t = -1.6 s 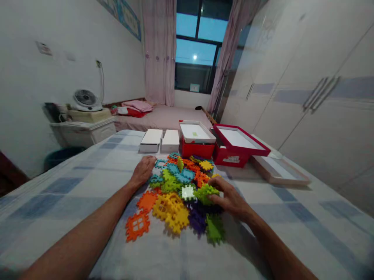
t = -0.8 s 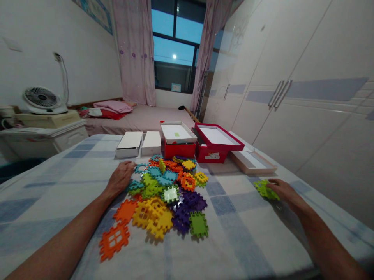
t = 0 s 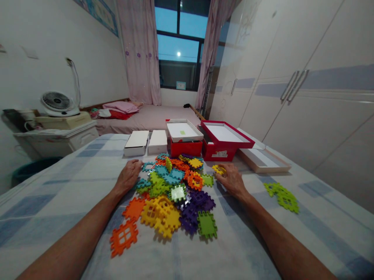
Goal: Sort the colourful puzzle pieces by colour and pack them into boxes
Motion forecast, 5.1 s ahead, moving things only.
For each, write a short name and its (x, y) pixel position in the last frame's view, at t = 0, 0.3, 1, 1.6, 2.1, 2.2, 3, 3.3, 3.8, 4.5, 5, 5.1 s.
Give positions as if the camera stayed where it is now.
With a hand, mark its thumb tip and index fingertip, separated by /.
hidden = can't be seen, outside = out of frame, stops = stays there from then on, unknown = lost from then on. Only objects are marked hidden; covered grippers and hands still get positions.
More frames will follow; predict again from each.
solid green puzzle piece: (207, 180) (209, 182) (210, 163) hidden hidden hidden hidden hidden hidden hidden hidden hidden
green puzzle piece with round hole: (169, 164) (169, 164) (169, 164) (169, 164) (169, 164) (169, 164) (169, 164) (193, 166) (195, 166) (260, 172) (268, 183) (268, 183)
right hand: (217, 174)/(217, 167) (205, 187)/(207, 178) (207, 167)/(207, 157) (201, 170)/(202, 173) (198, 171)/(201, 174) (197, 171)/(199, 173) (196, 166)/(196, 165) (195, 166)/(193, 165) (194, 168)/(196, 175) (266, 173)/(268, 178) (235, 165)/(230, 162) (227, 165)/(221, 160)

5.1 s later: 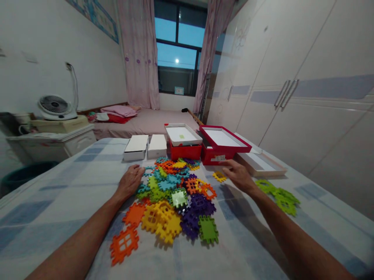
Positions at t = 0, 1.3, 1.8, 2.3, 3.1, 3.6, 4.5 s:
solid lime green puzzle piece: hidden (158, 175) (187, 161) (168, 169) (271, 180) (267, 188) (267, 188)
right hand: (226, 169)/(220, 165) (161, 173)/(157, 169) (190, 162)/(192, 166) (172, 170)/(172, 169) (274, 183)/(271, 178) (209, 179)/(202, 173) (203, 175)/(201, 172)

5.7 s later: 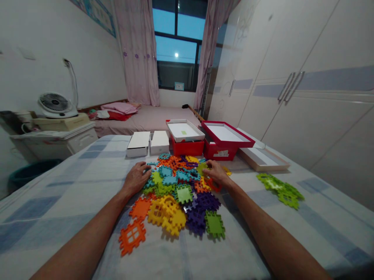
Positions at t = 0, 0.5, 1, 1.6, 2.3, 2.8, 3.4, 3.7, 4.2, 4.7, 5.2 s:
green square puzzle piece: (214, 225) (217, 227) (224, 235) (261, 175) (281, 201) stops
glossy green puzzle piece: (184, 194) (184, 194) (184, 194) (184, 194) (202, 172) (189, 172) hidden hidden hidden hidden hidden
bunch of lime green puzzle pieces: (162, 186) (162, 186) (162, 186) (162, 186) (162, 186) (162, 186) (164, 189) (163, 186) (173, 175) stops
teal puzzle piece with round hole: hidden hidden hidden hidden (188, 187) (192, 198) (194, 201) (194, 202) stops
left hand: (150, 170)/(151, 169) (150, 170)/(151, 168) (150, 170)/(150, 169) (150, 171)/(152, 169) (153, 171)/(158, 168) (153, 174)/(161, 167) (154, 175)/(161, 167) (155, 175)/(162, 167) (159, 175)/(163, 167) (165, 174)/(167, 173) (168, 186)/(168, 181)
right hand: (204, 169)/(203, 167) (221, 225)/(219, 222) (229, 238)/(221, 221) (254, 175)/(250, 168) (199, 175)/(198, 175) (185, 171)/(188, 176) (170, 188)/(171, 192) (164, 193)/(166, 185) (179, 175)/(181, 170) (183, 170)/(182, 166) (184, 171)/(183, 167)

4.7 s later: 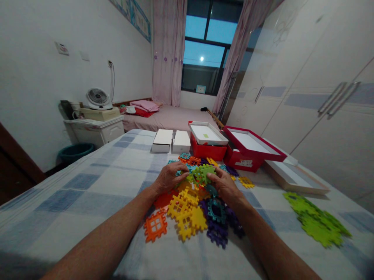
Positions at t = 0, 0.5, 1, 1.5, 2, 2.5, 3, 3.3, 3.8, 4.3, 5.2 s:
bunch of lime green puzzle pieces: (201, 174) (201, 176) (201, 181) (293, 198) (297, 204) stops
solid green puzzle piece: hidden hidden hidden (174, 184) (174, 184) (174, 184) (213, 176) (222, 210) (224, 210) (299, 206) (299, 216)
left hand: (188, 173)/(189, 173) (189, 185)/(189, 180) (193, 172)/(192, 176) (175, 159)/(178, 163) (172, 156)/(175, 163) (169, 154)/(174, 162) (174, 156)/(177, 166) (174, 157)/(177, 166) (175, 158)/(177, 166) (176, 158)/(177, 167) (173, 158)/(176, 163)
right hand: (207, 173)/(205, 168) (209, 174)/(207, 170) (203, 181)/(201, 173) (293, 194)/(291, 189) (254, 185)/(249, 180) (174, 188)/(175, 181) (218, 167)/(213, 170) (220, 211)/(215, 198) (220, 212)/(215, 199) (302, 198)/(294, 191) (224, 181)/(222, 182)

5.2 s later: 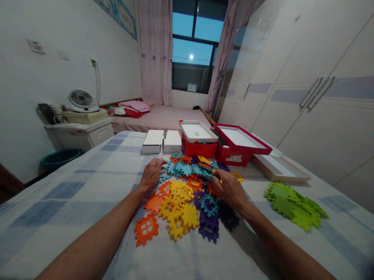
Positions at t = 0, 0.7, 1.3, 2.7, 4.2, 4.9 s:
bunch of teal puzzle pieces: (183, 169) (188, 171) (189, 171) (197, 175) (182, 176) hidden
left hand: (163, 158)/(168, 163) (175, 167)/(179, 167) (174, 166)/(178, 165) (178, 175)/(178, 162) (179, 170)/(181, 168) (175, 165)/(174, 163)
right hand: (215, 177)/(213, 178) (214, 175)/(214, 168) (216, 175)/(210, 170) (207, 177)/(209, 174) (186, 184)/(181, 173) unknown

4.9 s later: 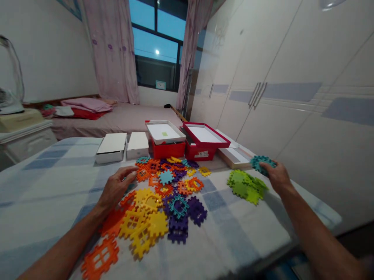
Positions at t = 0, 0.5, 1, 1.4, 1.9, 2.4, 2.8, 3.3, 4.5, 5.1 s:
solid teal puzzle piece: (166, 177) (166, 177) (166, 177) (166, 177) (164, 180) (184, 164) (185, 168) (176, 161) (142, 157) (150, 162)
teal puzzle piece with window: (143, 160) (143, 160) (143, 160) (143, 160) (143, 160) (143, 160) (143, 160) (143, 160) (114, 164) (116, 165)
left hand: (137, 172)/(138, 170) (136, 173)/(139, 172) (136, 173)/(138, 172) (134, 172)/(138, 172) (135, 172)/(140, 173) (134, 171)/(139, 174) (132, 170)/(138, 171) (136, 170)/(140, 170) (101, 164)/(103, 164) (102, 165)/(104, 164)

